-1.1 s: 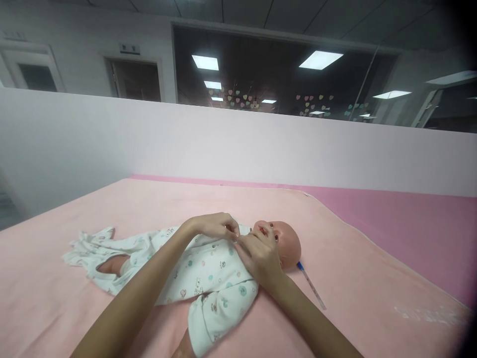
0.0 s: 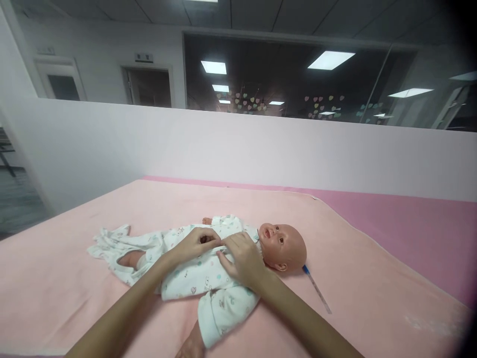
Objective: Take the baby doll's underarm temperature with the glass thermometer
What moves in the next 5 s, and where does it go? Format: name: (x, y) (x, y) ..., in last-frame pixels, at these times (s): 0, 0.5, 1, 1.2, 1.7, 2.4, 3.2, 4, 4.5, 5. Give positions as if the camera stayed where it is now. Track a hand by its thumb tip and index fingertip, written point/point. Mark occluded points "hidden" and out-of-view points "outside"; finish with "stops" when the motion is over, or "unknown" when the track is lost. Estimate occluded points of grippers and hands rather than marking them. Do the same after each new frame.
white patterned baby onesie: (191, 266) (190, 268) (190, 267) (190, 267) (198, 263) stops
left hand: (222, 240)/(219, 249) (219, 248)/(220, 252) (221, 245)/(220, 251) (220, 239)/(220, 246) (241, 236)/(239, 243) (239, 242)/(240, 246) (250, 233)/(249, 241) (250, 235)/(249, 240) stops
right hand: (222, 251)/(223, 248) (223, 254)/(224, 257) (226, 254)/(223, 253) (255, 228)/(251, 225) (249, 246)/(246, 248) (245, 245)/(245, 251) (256, 237)/(256, 238) (259, 243)/(251, 238) (257, 239)/(254, 241) (255, 237)/(251, 238)

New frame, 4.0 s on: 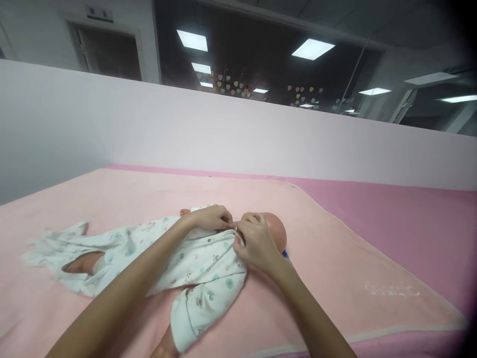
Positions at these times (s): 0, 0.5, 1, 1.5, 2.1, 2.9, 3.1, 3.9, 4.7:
left hand: (230, 228)/(229, 233) (228, 228)/(228, 235) (227, 231)/(228, 235) (225, 227)/(223, 234) (226, 230)/(229, 233) (229, 232)/(229, 232) (228, 232)/(230, 233) (224, 226)/(227, 232) (214, 236)/(219, 240)
right hand: (239, 235)/(231, 231) (237, 231)/(234, 233) (235, 229)/(231, 231) (234, 230)/(228, 228) (236, 230)/(231, 230) (238, 228)/(229, 227) (239, 229)/(229, 229) (239, 229)/(233, 233) (226, 243)/(218, 244)

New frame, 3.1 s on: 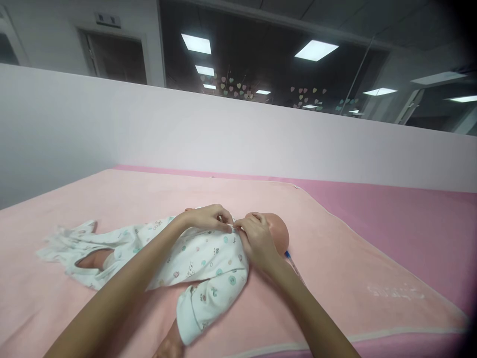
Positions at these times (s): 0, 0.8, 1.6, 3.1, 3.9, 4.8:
left hand: (231, 231)/(233, 233) (227, 226)/(230, 232) (217, 235)/(223, 239) (213, 249)/(222, 237) (209, 237)/(215, 237) (209, 241)/(211, 233)
right hand: (242, 228)/(232, 228) (241, 228)/(236, 232) (229, 242)/(222, 243) (222, 239)/(221, 241) (226, 237)/(222, 240) (227, 238)/(218, 238)

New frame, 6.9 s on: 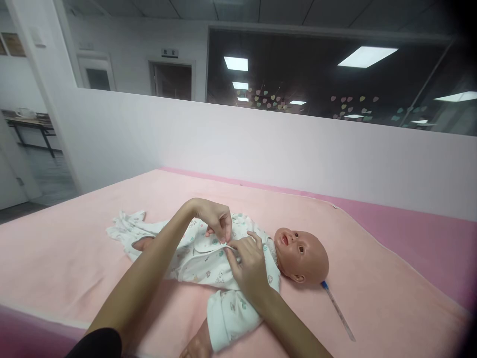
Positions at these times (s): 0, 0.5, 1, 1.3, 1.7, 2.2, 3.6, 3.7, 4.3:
left hand: (222, 244)/(229, 245) (226, 244)/(232, 240) (219, 254)/(235, 236) (217, 250)/(234, 234) (217, 249)/(233, 237) (218, 243)/(232, 237) (224, 247)/(236, 242) (224, 246)/(236, 242) (223, 245)/(230, 240)

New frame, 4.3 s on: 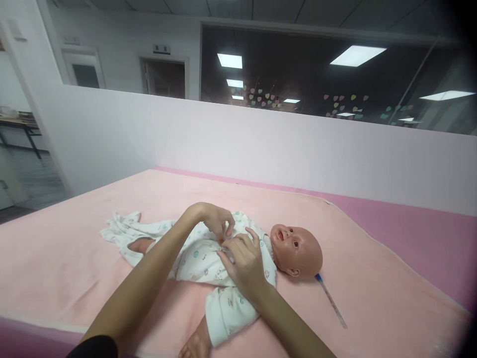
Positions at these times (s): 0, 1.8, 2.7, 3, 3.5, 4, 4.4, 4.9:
glass thermometer with blue cap: (331, 300) (315, 175) (266, 168) (261, 168) (301, 182) (276, 178) (254, 179) (326, 190)
left hand: (220, 243)/(226, 238) (238, 198)/(243, 190) (246, 173)/(245, 177) (240, 170)/(239, 177) (222, 159)/(227, 168) (219, 160)/(221, 175) (221, 164)/(221, 181) (244, 182)/(239, 197)
right hand: (222, 250)/(223, 249) (323, 182)/(318, 191) (301, 156)/(278, 162) (292, 159)/(284, 185) (301, 170)/(306, 191) (300, 168)/(302, 188) (278, 170)/(280, 190) (360, 197)/(346, 211)

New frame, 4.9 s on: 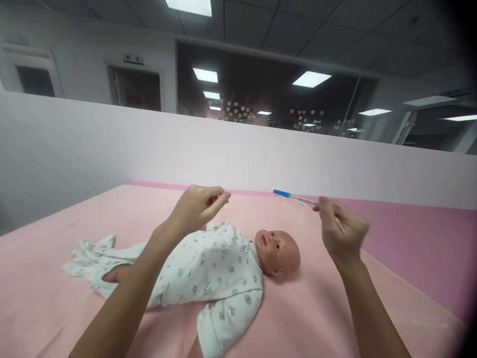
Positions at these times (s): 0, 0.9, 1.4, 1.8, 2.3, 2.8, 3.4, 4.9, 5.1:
glass thermometer with blue cap: (297, 198) (316, 291) (319, 295) stops
left hand: (229, 197)/(225, 211) (247, 245)/(248, 250) (243, 241)/(247, 247) (244, 240)/(246, 249) (245, 241)/(247, 250) (246, 241)/(247, 248) (246, 242)/(248, 249) (245, 240)/(249, 242) (232, 245)/(232, 250)
right hand: (322, 202)/(314, 214) (329, 303)/(326, 306) (248, 252)/(244, 257) (249, 249)/(250, 257) (248, 248)/(253, 255) (251, 249)/(252, 258) (252, 250)/(252, 258) (252, 248)/(249, 246) (253, 255)/(247, 253)

